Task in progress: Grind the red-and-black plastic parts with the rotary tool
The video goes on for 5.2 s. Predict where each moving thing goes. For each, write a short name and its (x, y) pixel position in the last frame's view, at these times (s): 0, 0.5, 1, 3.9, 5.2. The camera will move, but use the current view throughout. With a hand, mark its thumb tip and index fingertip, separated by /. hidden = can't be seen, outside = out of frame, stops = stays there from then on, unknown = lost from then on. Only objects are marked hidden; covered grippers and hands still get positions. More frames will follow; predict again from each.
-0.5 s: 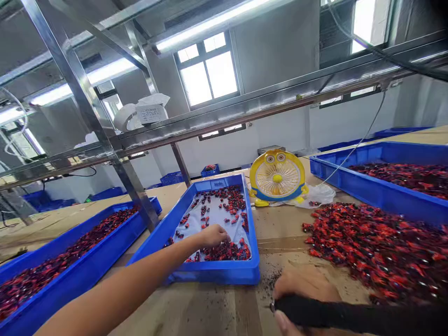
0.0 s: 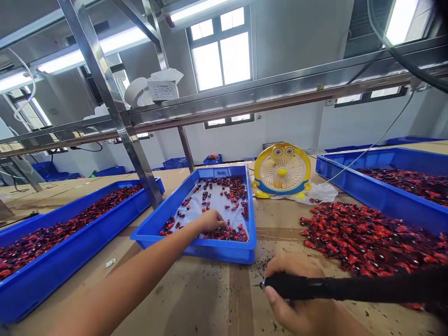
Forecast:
black rotary tool: (315, 288) (319, 292) (311, 280) hidden (288, 305)
red-and-black plastic part: hidden hidden (219, 231) (242, 286) (242, 285)
right hand: (260, 288)/(268, 279) (272, 283)/(269, 281) (275, 276)/(272, 273) unknown

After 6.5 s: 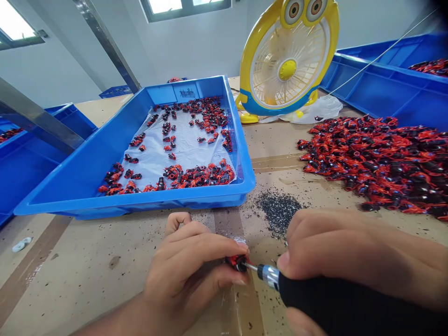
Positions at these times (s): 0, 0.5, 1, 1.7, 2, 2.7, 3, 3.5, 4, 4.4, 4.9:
black rotary tool: (342, 301) (343, 300) (340, 298) (340, 297) (340, 298) hidden hidden (372, 303) (361, 298) (351, 293) (345, 289)
red-and-black plastic part: (237, 262) (239, 261) (238, 259) (239, 258) (238, 258) (233, 260) (234, 261) (234, 260) (234, 252) (235, 254) (236, 258)
left hand: (252, 264)/(246, 257) (255, 269)/(247, 256) (251, 271)/(244, 253) (251, 267)/(243, 251) (250, 267)/(244, 251) (245, 269)/(244, 252) (249, 273)/(241, 252) (251, 267)/(241, 253) (246, 256)/(241, 247) (244, 251)/(244, 249) (246, 254)/(245, 252)
right hand: (263, 298)/(288, 272) (264, 303)/(290, 275) outside/(271, 270) (251, 332)/(276, 281) (292, 284)/(288, 273) unknown

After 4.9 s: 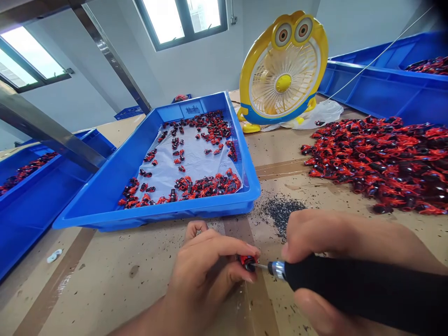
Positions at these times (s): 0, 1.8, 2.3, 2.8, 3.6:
black rotary tool: (345, 285) (369, 291) (363, 286) (358, 281) (353, 280)
left hand: (256, 259)/(256, 257) (253, 265)/(247, 254) (261, 269)/(237, 255) (251, 260)/(252, 250) (256, 261)/(246, 252)
right hand: (267, 323)/(287, 260) (282, 309)/(292, 271) unknown

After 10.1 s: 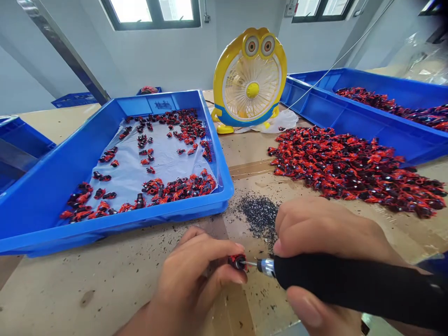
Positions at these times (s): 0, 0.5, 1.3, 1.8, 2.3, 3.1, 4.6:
black rotary tool: (333, 279) (327, 289) (321, 291) (314, 277) (351, 276) (330, 284) (324, 300)
left hand: (245, 275)/(242, 256) (243, 268)/(240, 253) (247, 271)/(245, 255) (246, 269)/(241, 258) (241, 267)/(240, 259) (250, 282)/(240, 259) (244, 273)/(240, 258)
right hand: (272, 287)/(280, 265) outside/(268, 271) (267, 289)/(276, 275) (267, 278)/(271, 268) (304, 300)/(319, 265) (290, 288)/(287, 272) (261, 310)/(269, 280)

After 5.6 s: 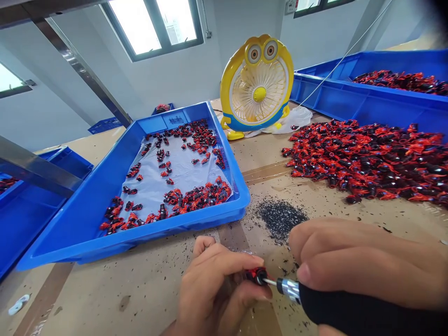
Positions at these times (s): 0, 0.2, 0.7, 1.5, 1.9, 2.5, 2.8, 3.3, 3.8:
black rotary tool: (356, 313) (357, 314) (366, 312) (385, 309) (360, 301) (353, 296) (341, 282) (341, 276) (341, 273)
red-and-black plastic part: (257, 275) (256, 276) (255, 274) (254, 272) (255, 272) (247, 258) (249, 257) stops
left hand: (276, 292)/(262, 267) (274, 293)/(260, 268) (263, 284)/(258, 267) (264, 277)/(257, 264) (260, 275)/(257, 263) (246, 254)/(250, 253) (250, 257)/(255, 251) (253, 254)/(255, 252) (252, 251)/(255, 251)
right hand: outside/(294, 291) (296, 315)/(305, 288) unknown

